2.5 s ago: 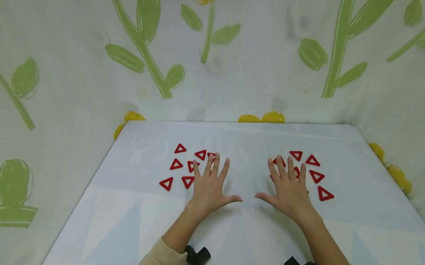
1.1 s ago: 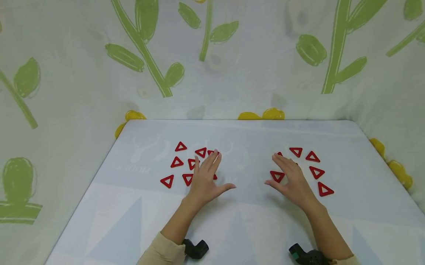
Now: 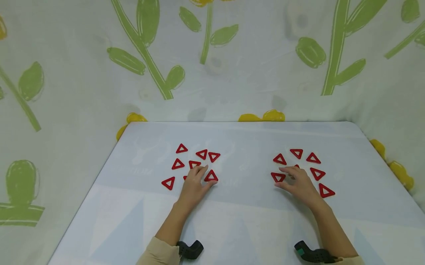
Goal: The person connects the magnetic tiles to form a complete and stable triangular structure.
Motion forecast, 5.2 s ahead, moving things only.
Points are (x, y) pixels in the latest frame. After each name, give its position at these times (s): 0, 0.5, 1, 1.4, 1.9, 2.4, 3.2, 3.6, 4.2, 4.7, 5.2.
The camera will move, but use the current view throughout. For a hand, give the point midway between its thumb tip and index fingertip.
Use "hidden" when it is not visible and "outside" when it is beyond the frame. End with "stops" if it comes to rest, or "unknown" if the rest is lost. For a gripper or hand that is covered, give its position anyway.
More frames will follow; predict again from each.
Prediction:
red triangular magnetic tile with yellow back: (211, 177) (212, 177) (216, 179) (218, 181) (220, 182) (223, 182) (228, 183) (233, 183) (238, 184) stops
red triangular magnetic tile with yellow back: (278, 177) (278, 178) (275, 177) (274, 179) (269, 180) (264, 181) (256, 182) (253, 183) (251, 183) stops
left hand: (211, 175) (213, 178) (217, 180) (218, 182) (219, 184) (221, 184) (228, 183) (232, 184) (238, 184) stops
right hand: (277, 177) (279, 181) (275, 181) (273, 182) (268, 183) (262, 184) (255, 185) (251, 185) (248, 185) stops

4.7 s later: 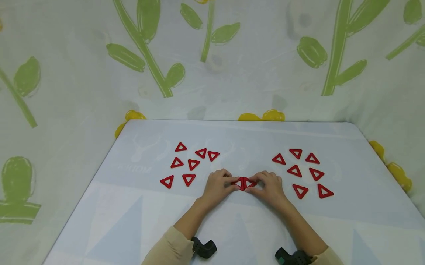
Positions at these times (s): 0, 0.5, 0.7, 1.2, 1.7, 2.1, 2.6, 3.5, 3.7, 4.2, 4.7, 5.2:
red triangular magnetic tile with yellow back: (300, 191) (300, 191) (300, 191) (300, 191) (300, 191) (300, 191) (300, 191) (292, 195) (288, 195) (278, 196) (268, 194) (260, 193)
right hand: (247, 186) (247, 186) (249, 186) (255, 186) (274, 187) (288, 191) (301, 195) (289, 198) (285, 198) (276, 199) (265, 196) (257, 196)

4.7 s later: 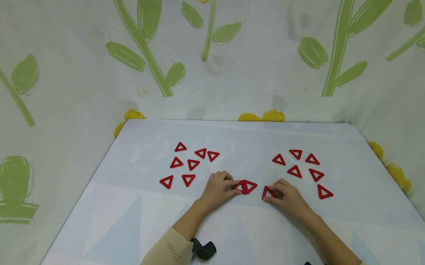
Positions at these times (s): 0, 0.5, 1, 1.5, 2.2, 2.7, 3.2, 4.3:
red triangular magnetic tile with yellow back: (268, 194) (260, 194) (258, 192) stops
red triangular magnetic tile with yellow back: (294, 172) (294, 172) (294, 172) (294, 172) (294, 172) (295, 171) (295, 171) (284, 177)
right hand: (265, 197) (257, 196) (254, 194) (256, 191) (276, 179) (292, 170) (292, 170) (280, 178)

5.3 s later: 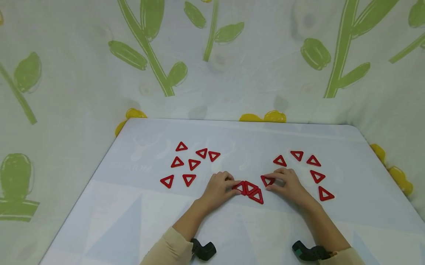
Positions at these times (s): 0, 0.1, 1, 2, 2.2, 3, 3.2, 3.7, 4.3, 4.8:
red triangular magnetic tile with yellow back: (256, 197) (256, 197) (256, 198) (253, 197) (252, 197) (249, 197) stops
red triangular magnetic tile with yellow back: (268, 181) (266, 181) (256, 182) (255, 181) (255, 181) (254, 182) (254, 182) (253, 181) (252, 182) (250, 183)
right hand: (265, 183) (264, 183) (256, 184) (258, 182) (258, 183) (258, 184) (257, 183) (257, 181) (253, 184) (252, 188)

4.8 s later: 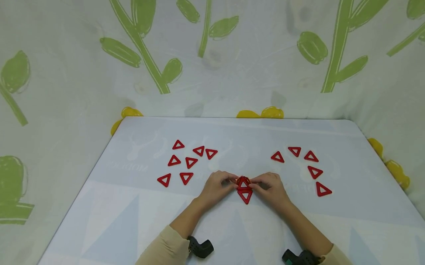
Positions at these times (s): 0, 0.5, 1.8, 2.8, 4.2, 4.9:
red triangular magnetic tile with yellow back: (240, 181) (241, 181) (242, 182) (241, 187) stops
red triangular magnetic tile with yellow back: (245, 195) (245, 195) (245, 197) (252, 194) (251, 187) (249, 187)
left hand: (237, 184) (239, 185) (239, 186) (239, 185) (237, 191) (237, 192)

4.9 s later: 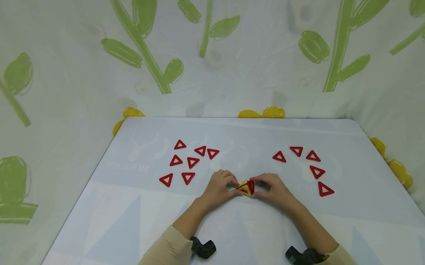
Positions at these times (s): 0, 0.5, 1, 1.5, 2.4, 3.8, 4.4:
red triangular magnetic tile with yellow back: (244, 189) (244, 189) (243, 184) (244, 179) (245, 164) (244, 141) (244, 138)
red triangular magnetic tile with yellow back: (251, 187) (250, 186) (247, 181) (247, 177) (247, 162) (245, 139) (245, 137)
red triangular magnetic tile with yellow back: (244, 183) (243, 183) (241, 181) (242, 176) (243, 162) (242, 139) (242, 137)
left hand: (239, 192) (239, 192) (239, 189) (238, 181) (239, 165) (238, 142) (237, 142)
right hand: (250, 189) (250, 190) (249, 186) (248, 181) (248, 167) (247, 142) (247, 142)

